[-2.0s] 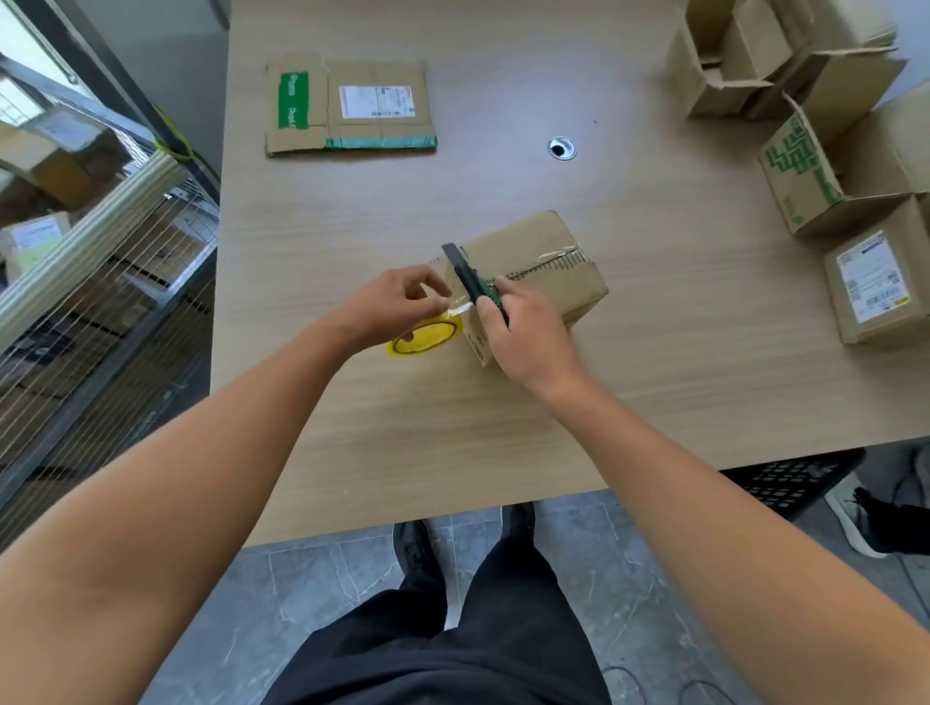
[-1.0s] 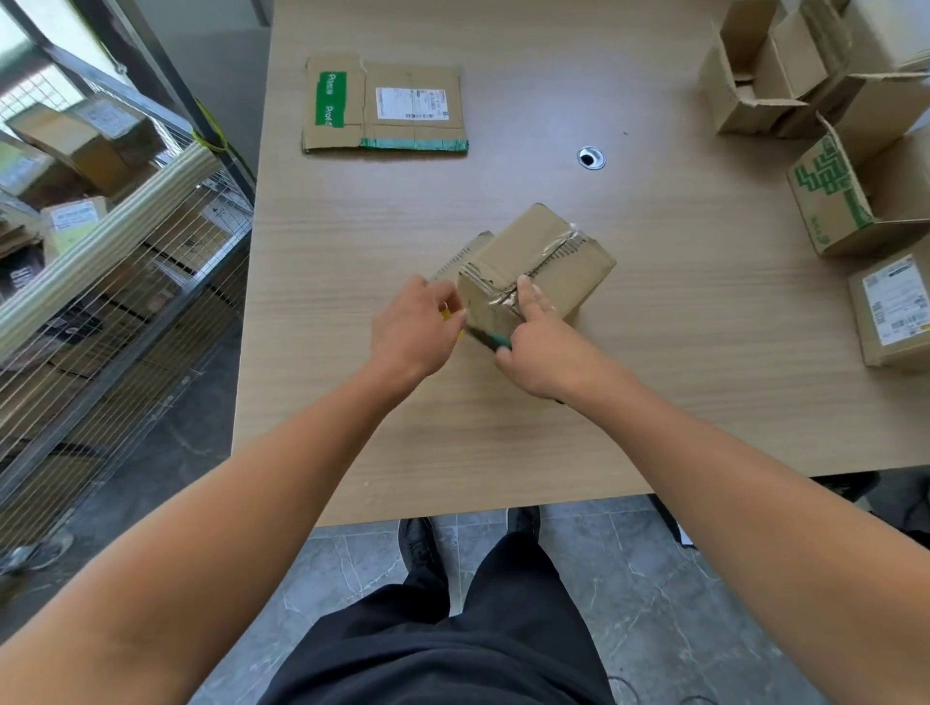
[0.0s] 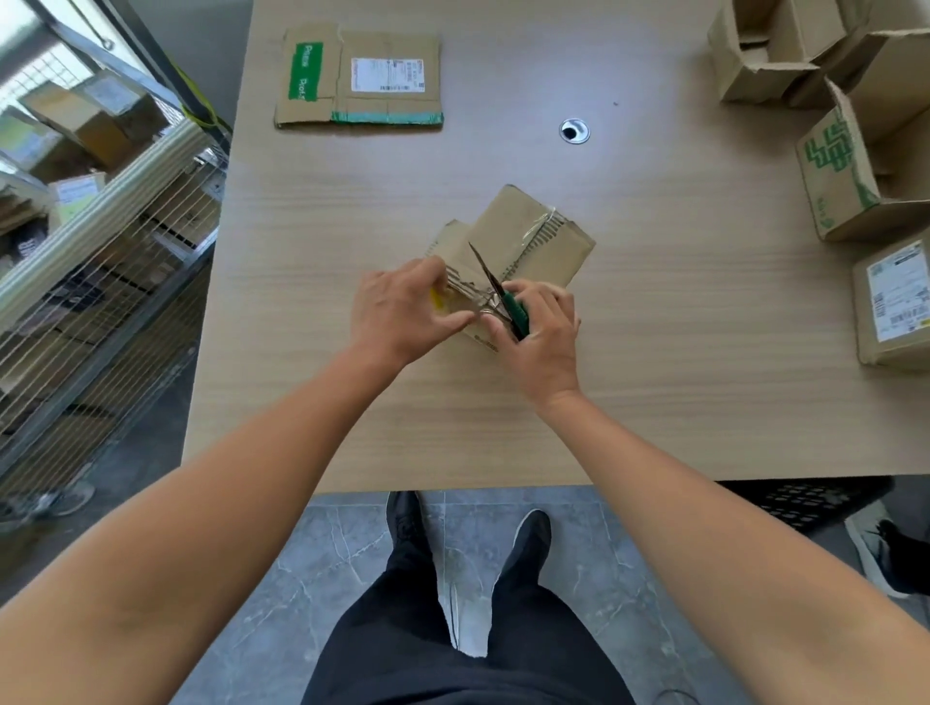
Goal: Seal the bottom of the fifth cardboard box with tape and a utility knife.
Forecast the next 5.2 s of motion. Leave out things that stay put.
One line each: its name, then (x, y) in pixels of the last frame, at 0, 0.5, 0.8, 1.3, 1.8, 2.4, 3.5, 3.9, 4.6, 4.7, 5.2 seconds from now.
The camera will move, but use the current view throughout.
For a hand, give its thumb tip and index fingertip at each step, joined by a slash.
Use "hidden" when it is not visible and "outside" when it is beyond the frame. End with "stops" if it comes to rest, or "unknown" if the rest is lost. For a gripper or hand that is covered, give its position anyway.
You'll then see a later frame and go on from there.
small brown cardboard box: (516, 259) (481, 286) (436, 309) (383, 326) (398, 328) (398, 328) (396, 309) (395, 308) (356, 301) (347, 302) (327, 301)
yellow tape roll: (436, 297) (421, 348) (354, 397) (307, 399) (364, 426) (308, 378) (324, 337) (332, 344) (287, 360) (286, 356) (283, 338)
green and black utility knife: (504, 298) (480, 313) (462, 307) (410, 328) (422, 342) (513, 355) (465, 344) (472, 319) (360, 384) (351, 391) (317, 401)
left hand: (474, 314)/(437, 295) (456, 348)/(422, 352) (380, 361)/(369, 361) (316, 365)/(323, 370) (375, 375)/(394, 380) (345, 363)/(335, 351) (366, 353)/(332, 332) (373, 351)/(340, 339) (309, 348)/(303, 352) (309, 347)/(298, 352) (301, 334)/(300, 341)
right hand: (484, 317)/(504, 300) (480, 340)/(485, 321) (453, 346)/(463, 335) (385, 365)/(389, 334) (393, 394)/(410, 408) (467, 370)/(469, 377) (440, 356)/(455, 340) (447, 334)/(469, 343) (350, 388)/(362, 431) (337, 387)/(347, 433) (307, 394)/(309, 443)

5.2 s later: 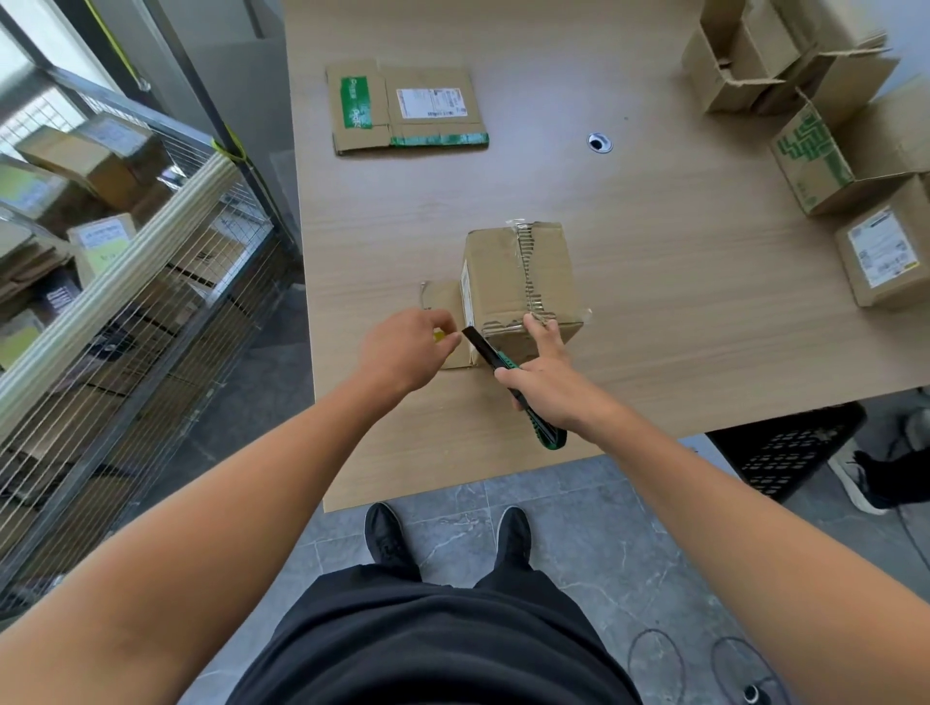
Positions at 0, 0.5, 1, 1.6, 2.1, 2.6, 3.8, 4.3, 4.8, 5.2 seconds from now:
small brown cardboard box: (519, 288) (519, 281) (524, 279) (516, 280) (516, 280) (526, 276) (523, 267) (497, 295) (500, 308) (490, 284)
yellow tape roll: (437, 336) (438, 327) (349, 358) (351, 360) (345, 349) hidden (437, 354) (406, 322) (387, 306) (382, 283)
green and black utility knife: (509, 379) (503, 373) (504, 366) (457, 390) (448, 367) (599, 286) (570, 276) (526, 298) (526, 287) (545, 274)
left hand: (456, 329)/(451, 337) (458, 318)/(450, 326) (395, 366)/(387, 358) (389, 384)/(389, 378) (389, 358)/(389, 359) (474, 284)/(467, 291) (469, 335)/(443, 322) (400, 295)/(403, 292) (392, 283)/(390, 282) (412, 293)/(390, 268)
right hand: (493, 376)/(511, 417) (486, 363)/(505, 397) (496, 374)/(511, 390) (454, 392)/(471, 406) (439, 370)/(451, 382) (566, 295)/(579, 299) (555, 280)/(566, 285) (525, 326)/(529, 309) (505, 300)/(531, 303) (523, 295)/(543, 287)

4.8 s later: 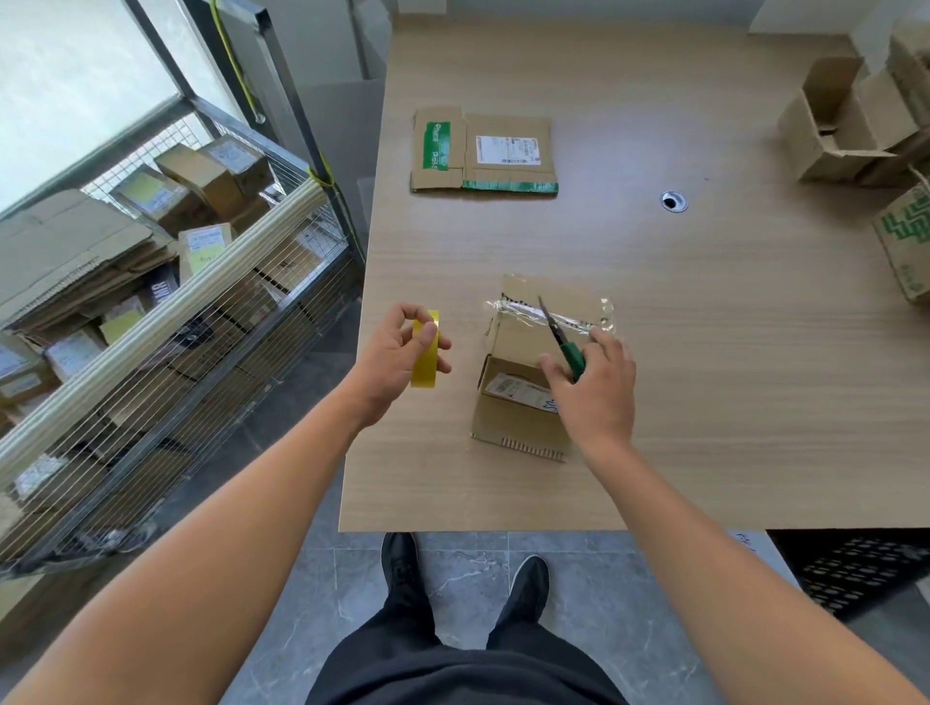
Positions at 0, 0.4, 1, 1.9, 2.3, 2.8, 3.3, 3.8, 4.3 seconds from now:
small brown cardboard box: (538, 363) (532, 337) (548, 329) (573, 350) (596, 367) stops
yellow tape roll: (424, 349) (424, 325) (480, 305) (508, 384) (548, 385) (586, 409) (604, 428) (472, 421) hidden
green and black utility knife: (567, 346) (589, 336) (592, 323) (608, 364) (646, 329) (629, 348) (673, 352) (687, 343) (643, 358)
left hand: (433, 327)/(431, 326) (452, 338)/(435, 312) (514, 351)/(490, 293) (528, 398)/(516, 370) (549, 398)/(565, 355) (591, 417)/(614, 373) (604, 399)/(597, 386) (513, 387)/(504, 392) (509, 389)/(503, 387)
right hand: (543, 357)/(571, 362) (564, 353)/(585, 348) (572, 344)/(598, 338) (584, 390)/(599, 360) (605, 355)/(613, 351) (597, 369)/(605, 379) (634, 382)/(649, 386) (652, 356)/(667, 363) (617, 367)/(628, 370)

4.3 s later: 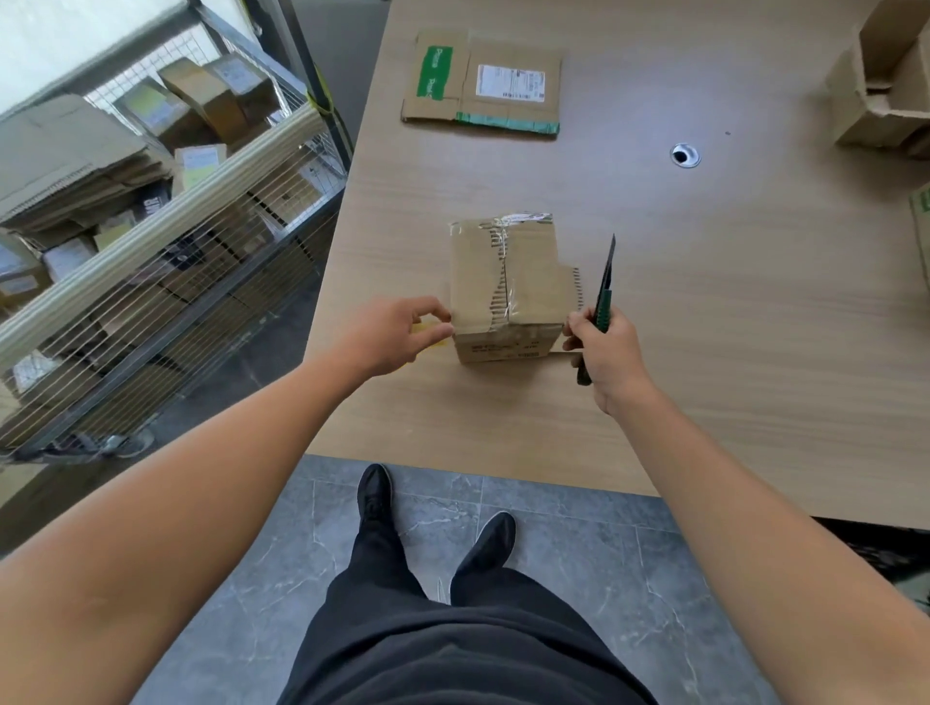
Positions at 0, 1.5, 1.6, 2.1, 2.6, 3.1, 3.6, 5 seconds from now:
small brown cardboard box: (509, 286) (507, 275) (498, 271) (465, 259) (446, 266) (470, 268) (469, 274) (495, 264)
yellow tape roll: hidden (442, 311) (437, 311) (415, 332) (372, 331) (349, 345) (329, 357) (333, 363)
green and black utility knife: (600, 308) (567, 298) (573, 306) (453, 300) (444, 349) (445, 347) (405, 370) (402, 384)
left hand: (451, 324)/(448, 323) (493, 317)/(446, 322) (486, 320)/(447, 318) (421, 313)/(435, 307) (408, 310)/(404, 311) (372, 320)/(366, 317) (346, 381)/(366, 368) (441, 280)/(445, 269)
right hand: (572, 317)/(582, 319) (545, 308)/(555, 316) (555, 302)/(563, 312) (454, 311)/(472, 314) (447, 333)/(442, 305) (440, 355)/(452, 379) (401, 381)/(414, 394) (522, 266)/(557, 244)

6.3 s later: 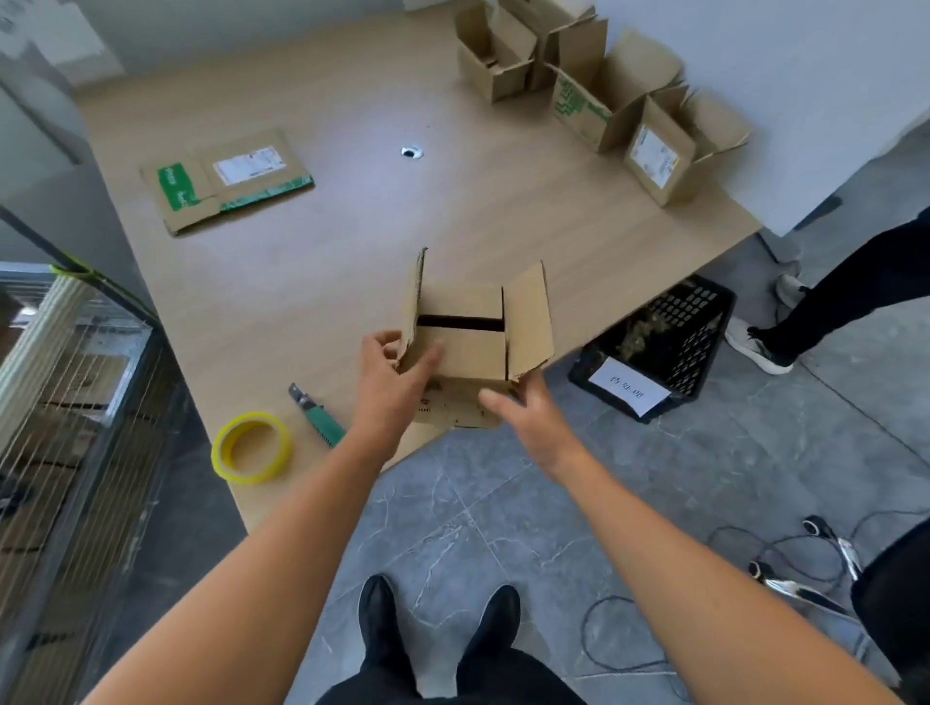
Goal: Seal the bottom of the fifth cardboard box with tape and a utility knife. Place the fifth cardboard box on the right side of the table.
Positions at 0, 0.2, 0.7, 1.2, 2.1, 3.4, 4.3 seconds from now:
small brown cardboard box: (468, 346) (445, 373) (434, 372) (432, 368) (419, 379) (558, 235) (527, 110)
left hand: (438, 337)/(406, 338) (377, 365)/(369, 371) (375, 377)/(382, 363) (372, 369)/(366, 392) (383, 437)/(334, 334) (523, 230)/(511, 227) (517, 90)/(510, 89)
right hand: (475, 391)/(492, 361) (506, 367)/(506, 379) (496, 382)/(470, 369) (462, 348)/(465, 317) (425, 364)/(456, 306) (654, 240)/(666, 207) (628, 72)/(621, 56)

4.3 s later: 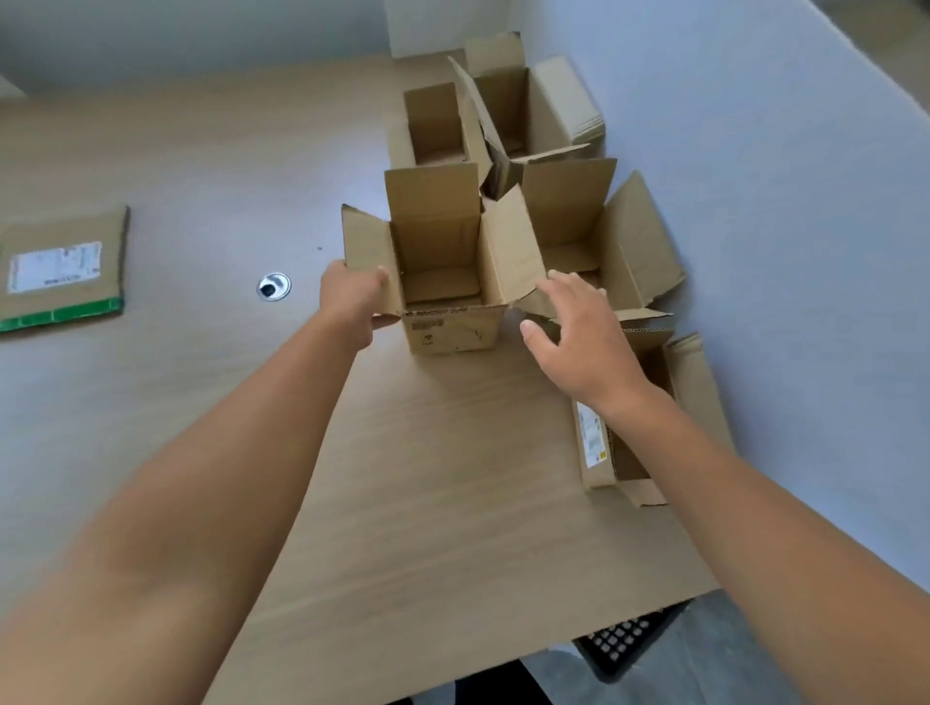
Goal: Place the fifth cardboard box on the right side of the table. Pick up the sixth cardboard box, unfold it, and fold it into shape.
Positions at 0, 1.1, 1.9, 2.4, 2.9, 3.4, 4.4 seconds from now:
small brown cardboard box: (443, 269) (470, 264) stops
cardboard box with green tape: (51, 272) (51, 272) (51, 272) (43, 275) (20, 323) outside outside
left hand: (381, 274)/(374, 268) outside outside outside outside outside outside
right hand: (528, 320)/(538, 278) outside outside (48, 279)/(97, 249) outside/(80, 281) outside outside

